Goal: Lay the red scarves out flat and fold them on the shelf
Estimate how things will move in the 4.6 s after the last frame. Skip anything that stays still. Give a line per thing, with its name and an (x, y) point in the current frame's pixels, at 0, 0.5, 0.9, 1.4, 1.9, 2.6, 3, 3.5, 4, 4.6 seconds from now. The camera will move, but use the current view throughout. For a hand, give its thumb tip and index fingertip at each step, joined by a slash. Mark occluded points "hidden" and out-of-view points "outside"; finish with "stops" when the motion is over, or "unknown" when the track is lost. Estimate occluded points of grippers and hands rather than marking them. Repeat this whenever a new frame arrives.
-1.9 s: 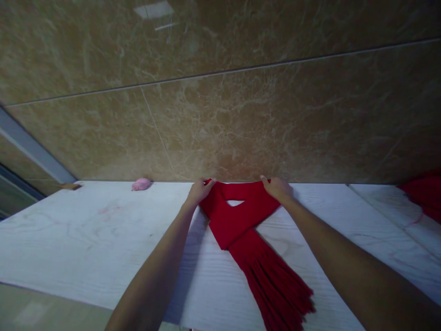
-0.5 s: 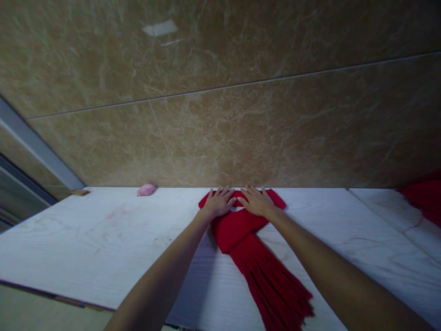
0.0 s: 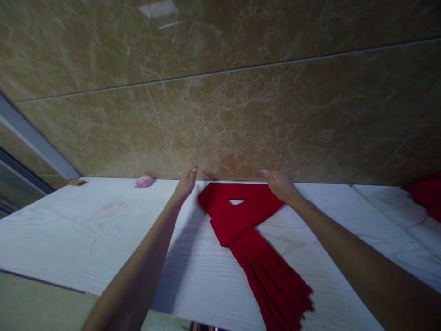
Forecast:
left hand: (195, 170)/(200, 167) (220, 192)/(217, 183) (222, 192)/(218, 183) (227, 194)/(226, 186) (226, 193)/(227, 186) (223, 192)/(225, 183) (228, 193)/(226, 183) (225, 193)/(227, 185) (233, 198)/(232, 187) (231, 197)/(231, 186)
right hand: (262, 174)/(256, 174) (258, 192)/(254, 186) (258, 192)/(255, 186) (254, 193)/(253, 186) (253, 193)/(252, 186) (254, 192)/(252, 186) (253, 193)/(252, 186) (250, 194)/(249, 186) (248, 195)/(250, 186) (243, 197)/(245, 187)

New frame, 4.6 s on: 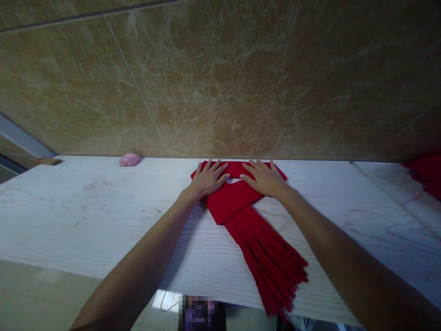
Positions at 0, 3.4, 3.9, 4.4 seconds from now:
folded red fringed scarf: (240, 213) (158, 193) (168, 201) (232, 218)
left hand: (227, 175)/(227, 164) (165, 179)/(167, 170) (171, 189)/(172, 177) (240, 203)/(230, 188)

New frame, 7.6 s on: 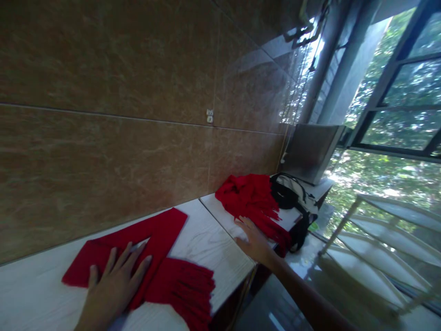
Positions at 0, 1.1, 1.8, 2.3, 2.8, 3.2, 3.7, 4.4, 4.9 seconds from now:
folded red fringed scarf: (150, 271) (150, 274) (170, 232) stops
heap of red scarves: (249, 200) (249, 200) (249, 200) (246, 192) (233, 208) (221, 225) (222, 225) (223, 226) (222, 222)
left hand: (125, 275)/(141, 260) (126, 269)/(123, 247) (138, 270)/(149, 257) unknown
right hand: (232, 237)/(230, 220) (170, 215)/(177, 215) (231, 204)/(243, 189) (236, 200)/(239, 193) (227, 216)/(225, 204) (256, 182)/(251, 170) (254, 161)/(259, 147) (251, 202)/(251, 198) (237, 199)/(236, 197)

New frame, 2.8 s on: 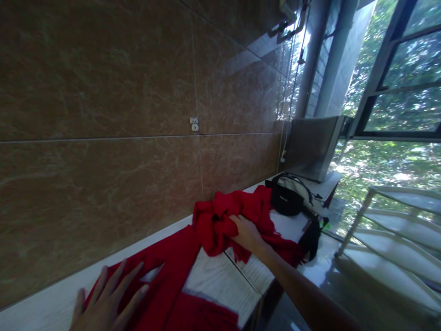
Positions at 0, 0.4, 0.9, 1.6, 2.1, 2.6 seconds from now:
heap of red scarves: (234, 223) (222, 245) (223, 246) (224, 246) (222, 242) (229, 233)
left hand: (142, 286)/(151, 266) (214, 233)/(213, 221) unknown
right hand: (228, 231)/(226, 217) (256, 194)/(250, 179) (252, 168)/(257, 151) (255, 211)/(256, 206) (240, 209)/(239, 206) (241, 201)/(243, 197)

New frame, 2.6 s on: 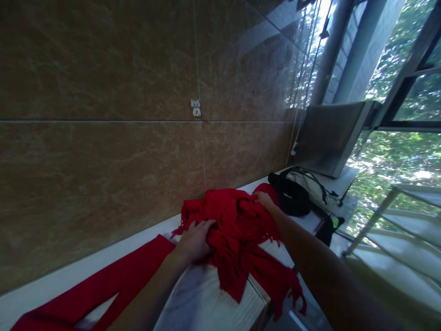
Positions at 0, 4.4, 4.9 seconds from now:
heap of red scarves: (231, 232) (241, 211) (236, 216)
right hand: (245, 196)/(247, 193) (218, 220)/(216, 211) unknown

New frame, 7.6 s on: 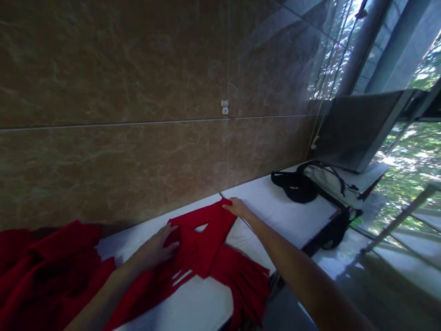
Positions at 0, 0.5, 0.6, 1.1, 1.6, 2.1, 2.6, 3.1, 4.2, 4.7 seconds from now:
folded red fringed scarf: (210, 250) (267, 215) (273, 213) (287, 205) (286, 207) (287, 206) (287, 206) (287, 206) (293, 201) (291, 198)
black and white bag: (314, 186) (314, 186) (314, 186) (314, 186) (314, 186) (323, 179) (330, 179) stops
left hand: (175, 244)/(176, 228) (243, 213)/(240, 204) (249, 209)/(245, 201) (261, 203)/(258, 197) (258, 208)/(256, 199) (254, 214)/(251, 205) (256, 217)/(252, 211) (249, 222)/(247, 213) (242, 233)/(243, 221) (220, 244)/(222, 230)

